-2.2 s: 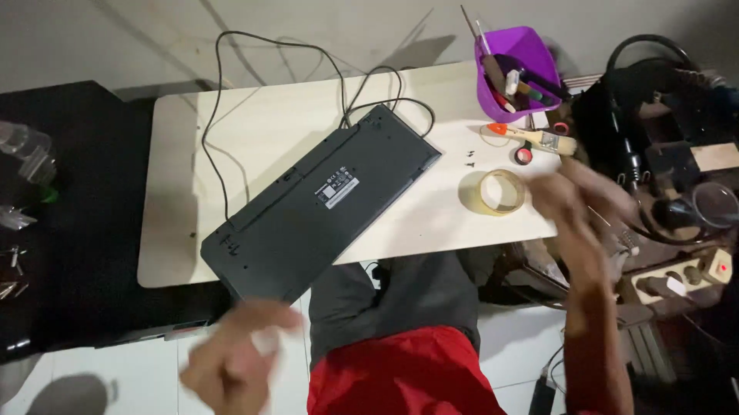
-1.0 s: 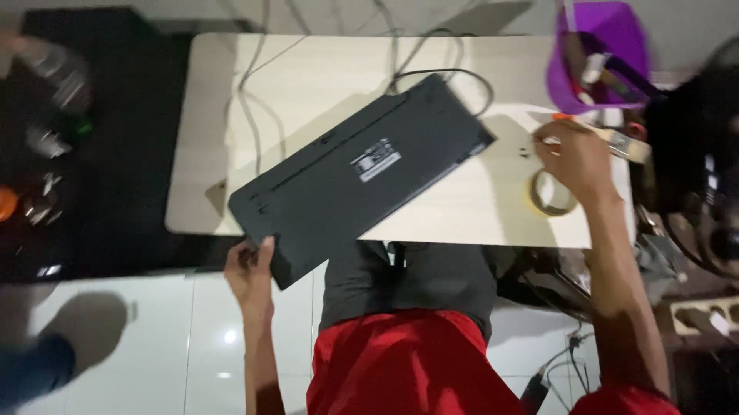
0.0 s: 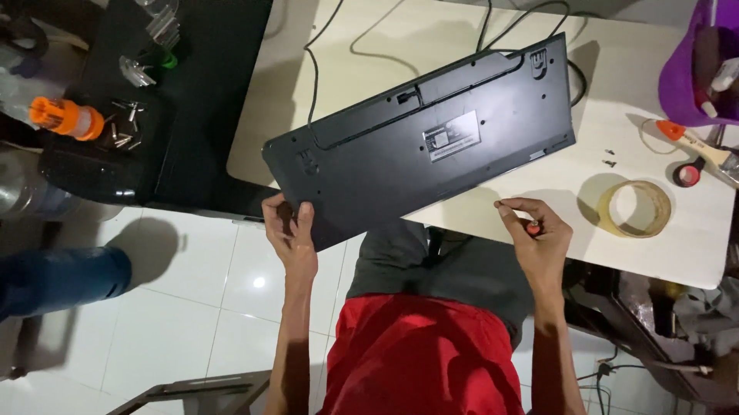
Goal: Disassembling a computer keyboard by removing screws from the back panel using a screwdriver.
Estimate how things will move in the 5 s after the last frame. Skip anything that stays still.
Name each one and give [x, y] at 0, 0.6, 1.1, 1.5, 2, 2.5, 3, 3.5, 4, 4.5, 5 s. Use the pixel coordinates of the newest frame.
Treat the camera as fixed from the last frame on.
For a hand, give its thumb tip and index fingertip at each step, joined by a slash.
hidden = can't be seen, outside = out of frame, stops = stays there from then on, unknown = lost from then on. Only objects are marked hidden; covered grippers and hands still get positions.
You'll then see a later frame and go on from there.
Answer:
black computer keyboard: [425, 141] [421, 149] [416, 145] [414, 154] [417, 164] [430, 166] stops
small red-handled screwdriver: [530, 227] [421, 216] [447, 240] [438, 257] [437, 266] [366, 210] [364, 215] [364, 201] [347, 217] stops
tiny black screw: [498, 203] [451, 214] [413, 222] [411, 236] [408, 252] [340, 211] [338, 216] hidden hidden hidden hidden
left hand: [306, 202]/[295, 197] [304, 207]/[293, 205] [301, 200]/[292, 193] [307, 207]/[302, 191] [320, 218]/[304, 193] [338, 220]/[321, 196] [341, 217]/[325, 196] [341, 215]/[327, 197] stops
right hand: [503, 207]/[504, 205] [396, 202]/[393, 198] [421, 224]/[421, 222] [412, 244]/[413, 241] [410, 257]/[410, 251] [346, 212]/[341, 208] [344, 213]/[338, 214] [355, 213]/[349, 198] [355, 224]/[347, 219] stops

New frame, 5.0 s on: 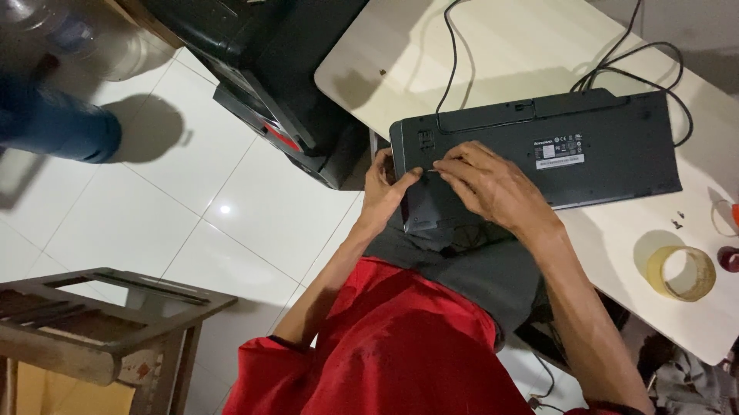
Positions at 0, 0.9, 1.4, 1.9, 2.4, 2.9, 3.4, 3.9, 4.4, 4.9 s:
black computer keyboard: [533, 158] [537, 161] [552, 164] [551, 164] [559, 161] [559, 164] [557, 165] [552, 163] [549, 164] [543, 163]
left hand: [420, 167]/[408, 151] [419, 173]/[403, 161] [428, 180]/[392, 135] [430, 178]/[426, 162] [441, 176]/[414, 149] [443, 177]/[427, 165] [427, 175]/[405, 135] [422, 180]/[389, 140] [424, 181]/[425, 190] [418, 184]/[424, 181]
right hand: [444, 179]/[437, 173] [442, 182]/[425, 164] [432, 174]/[411, 152] [437, 180]/[417, 155] [427, 178]/[419, 157] [427, 184]/[419, 165] [414, 170]/[423, 173] [431, 167]/[435, 178] [437, 174]/[430, 183] [412, 169]/[420, 179]

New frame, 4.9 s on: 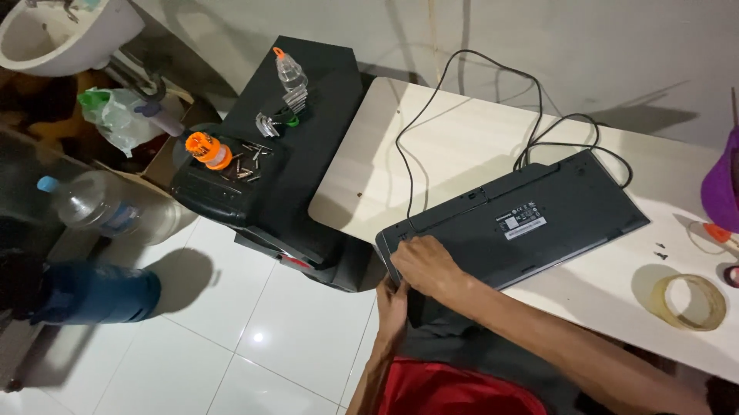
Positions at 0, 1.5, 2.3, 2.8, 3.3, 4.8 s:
black computer keyboard: [509, 229] [493, 236] [502, 231] [475, 211] [472, 211] [508, 232]
small red-handled screwdriver: hidden [650, 240] [640, 248] [634, 253] [590, 252] [504, 229]
tiny black screw: [661, 244] hidden [658, 241] [613, 245] [570, 240] hidden
left hand: [409, 274]/[415, 269] [430, 258]/[404, 262] [403, 252]/[404, 247] [373, 239]/[369, 223] [371, 243]/[362, 223] [416, 267]/[408, 262]
right hand: [401, 262]/[409, 269] [630, 238]/[635, 223] [660, 238]/[665, 239] [616, 247]/[615, 242] [572, 248]/[570, 241] [506, 230]/[501, 228]

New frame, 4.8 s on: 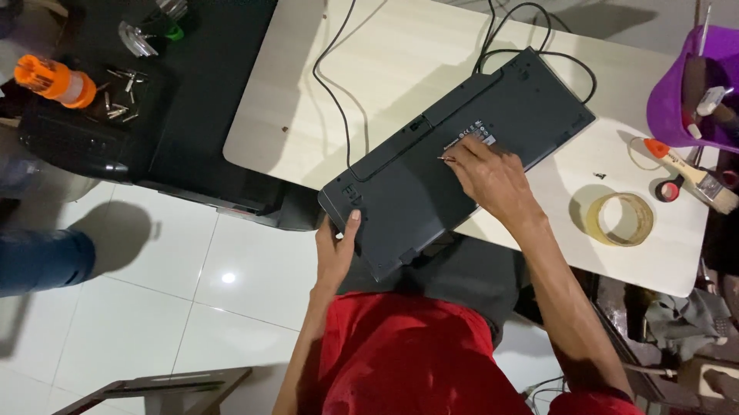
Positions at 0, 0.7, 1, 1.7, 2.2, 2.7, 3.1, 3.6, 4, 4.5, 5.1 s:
left hand: [356, 209]/[350, 203] [405, 177]/[402, 169] [439, 163]/[441, 152] [446, 164]/[441, 154] [445, 163]/[441, 157] [440, 164]/[442, 159] [439, 164]/[440, 160] [448, 165]/[440, 157] [452, 166]/[438, 155] [453, 160]/[442, 152] [446, 159]/[433, 159]
right hand: [452, 160]/[448, 158] [479, 157]/[469, 143] [468, 164]/[460, 156] [450, 160]/[448, 158] [450, 159]/[447, 158] [452, 158]/[454, 158] [451, 158]/[452, 158] [451, 155]/[455, 153] [459, 159]/[459, 149] [454, 158]/[460, 153] [447, 153]/[455, 154]

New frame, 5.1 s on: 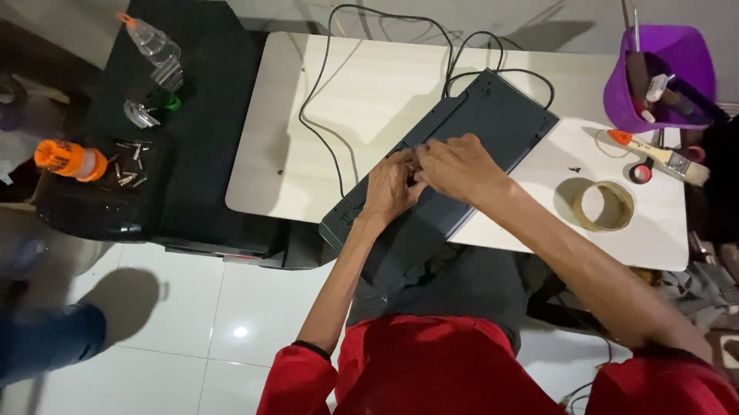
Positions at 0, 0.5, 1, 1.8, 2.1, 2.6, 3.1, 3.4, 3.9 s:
left hand: [430, 177]/[418, 179] [434, 179]/[419, 176] [431, 179]/[419, 177] [432, 176]/[420, 178] [428, 180]/[415, 182] [426, 181]/[420, 177] [426, 181]/[419, 179] [430, 181]/[424, 162] [414, 177]/[386, 151]
right hand: [430, 171]/[437, 172] [437, 175]/[441, 172] [433, 182]/[431, 166] [433, 177]/[432, 169] [429, 175]/[435, 180] [430, 180]/[436, 184] [432, 177]/[438, 182] [440, 178]/[447, 180] [440, 169]/[458, 177]

